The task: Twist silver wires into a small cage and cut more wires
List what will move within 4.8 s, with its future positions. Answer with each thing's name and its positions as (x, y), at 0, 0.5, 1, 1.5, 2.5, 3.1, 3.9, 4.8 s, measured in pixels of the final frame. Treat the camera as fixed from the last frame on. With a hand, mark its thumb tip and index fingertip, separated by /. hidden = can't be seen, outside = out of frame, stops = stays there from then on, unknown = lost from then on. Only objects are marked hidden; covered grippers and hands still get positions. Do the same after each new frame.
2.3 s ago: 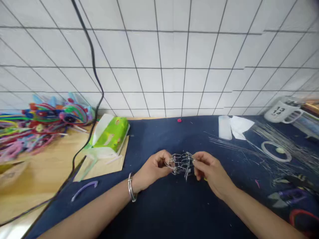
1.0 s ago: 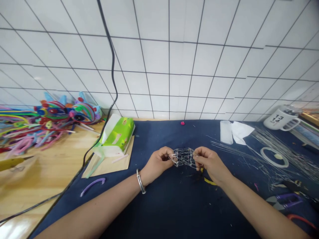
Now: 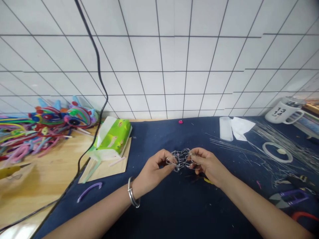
left hand: (174, 164)/(173, 162) (171, 159)/(169, 157) (175, 163)/(172, 160) (174, 161)/(171, 156) (174, 168)/(174, 164) (175, 163)/(174, 157) (170, 160)/(170, 155) (171, 160)/(170, 156)
right hand: (193, 156)/(191, 154) (194, 163)/(193, 144) (191, 166)/(191, 156) (196, 156)/(196, 156) (195, 157)/(192, 156) (192, 158)/(192, 159) (197, 154)/(197, 156) (197, 153)/(197, 156)

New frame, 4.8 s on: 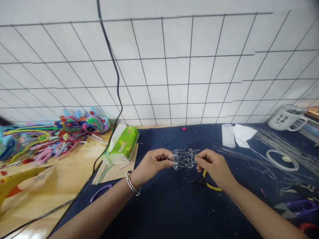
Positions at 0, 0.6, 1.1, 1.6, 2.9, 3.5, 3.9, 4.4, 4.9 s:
small silver wire cage: (183, 159) (182, 163) (180, 169) (180, 166) (183, 165) (183, 160) (182, 166) (179, 170) (179, 169)
left hand: (175, 164)/(174, 161) (182, 177)/(184, 152) (176, 172)/(180, 166) (177, 174)/(182, 155) (181, 167)/(179, 167) (172, 160)/(171, 157) (183, 178)/(184, 156) (174, 172)/(176, 170) (174, 171)/(183, 157)
right hand: (198, 158)/(198, 161) (195, 162)/(196, 164) (189, 170)/(188, 174) (191, 166)/(191, 168) (191, 166)/(190, 168) (196, 160)/(197, 162) (191, 166)/(192, 168) (187, 171)/(187, 172) (185, 171)/(181, 172)

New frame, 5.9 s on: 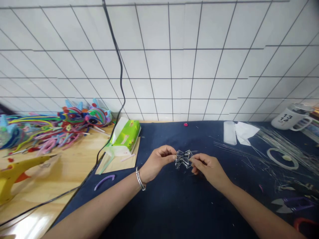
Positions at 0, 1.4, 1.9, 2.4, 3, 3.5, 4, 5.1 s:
small silver wire cage: (183, 159) (182, 160) (181, 160) (183, 157) (184, 158) (189, 163) (185, 157) (187, 160)
left hand: (177, 157)/(176, 154) (183, 169)/(184, 155) (181, 167)/(180, 157) (175, 164)/(175, 154) (176, 166)/(175, 157) (186, 175)/(186, 163) (177, 166)/(176, 157) (179, 170)/(177, 160)
right hand: (194, 159)/(191, 162) (191, 160)/(188, 164) (191, 162)/(189, 164) (195, 161)/(195, 162) (197, 161)/(195, 160) (196, 160)/(192, 160) (197, 159)/(196, 159) (199, 162)/(198, 158)

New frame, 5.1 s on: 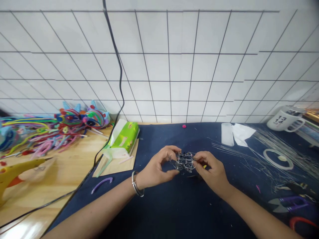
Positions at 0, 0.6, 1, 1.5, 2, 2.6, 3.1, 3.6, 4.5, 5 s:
left hand: (177, 172)/(176, 162) (176, 170)/(176, 160) (177, 170)/(177, 160) (182, 175)/(183, 164) (178, 170)/(176, 160) (183, 174)/(182, 163) (176, 167)/(172, 162) (176, 159)/(174, 160) (175, 158)/(174, 153) (183, 171)/(183, 157)
right hand: (197, 163)/(196, 160) (198, 161)/(197, 159) (198, 161)/(198, 159) (197, 162)/(194, 162) (197, 160)/(198, 159) (194, 163)/(192, 162) (198, 162)/(198, 159) (197, 161)/(196, 157) (198, 159)/(198, 153) (197, 159)/(197, 153)

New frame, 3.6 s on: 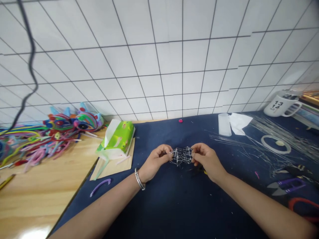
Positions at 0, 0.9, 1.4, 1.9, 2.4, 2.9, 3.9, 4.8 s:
small silver wire cage: (182, 156) (183, 154) (184, 154) (182, 155) (175, 148) (177, 157) (178, 155) (184, 156)
left hand: (173, 154)/(171, 155) (172, 153)/(170, 148) (180, 166)/(179, 151) (174, 161)/(175, 155) (168, 150)/(167, 148) (172, 151)/(171, 151) (173, 153)/(170, 152) (175, 157)/(169, 156)
right hand: (195, 154)/(193, 150) (196, 152)/(195, 146) (194, 152)/(194, 146) (195, 151)/(193, 146) (193, 155)/(191, 150) (190, 159)/(187, 154) (188, 160)/(186, 154) (199, 153)/(195, 152)

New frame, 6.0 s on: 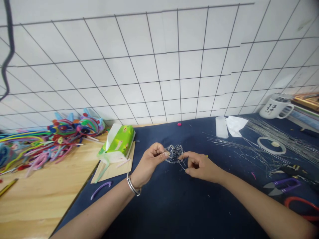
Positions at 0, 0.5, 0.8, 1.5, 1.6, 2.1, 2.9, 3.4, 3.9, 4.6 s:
small silver wire cage: (174, 154) (178, 156) (180, 160) (176, 152) (173, 152) (179, 161) (177, 158) stops
left hand: (169, 153)/(164, 154) (172, 158)/(167, 156) (174, 160)/(169, 160) (167, 154)/(163, 153) (167, 154)/(164, 156) (173, 162)/(170, 162) (170, 158)/(164, 158) (171, 159)/(166, 157) (172, 157)/(168, 156) (168, 162)/(168, 152)
right hand: (189, 171)/(180, 160) (189, 163)/(185, 163) (191, 162)/(188, 163) (195, 158)/(193, 158) (195, 157)/(193, 157) (186, 167)/(183, 160) (186, 162)/(185, 153) (189, 158)/(188, 156) (191, 160)/(190, 156) (191, 156)/(190, 156)

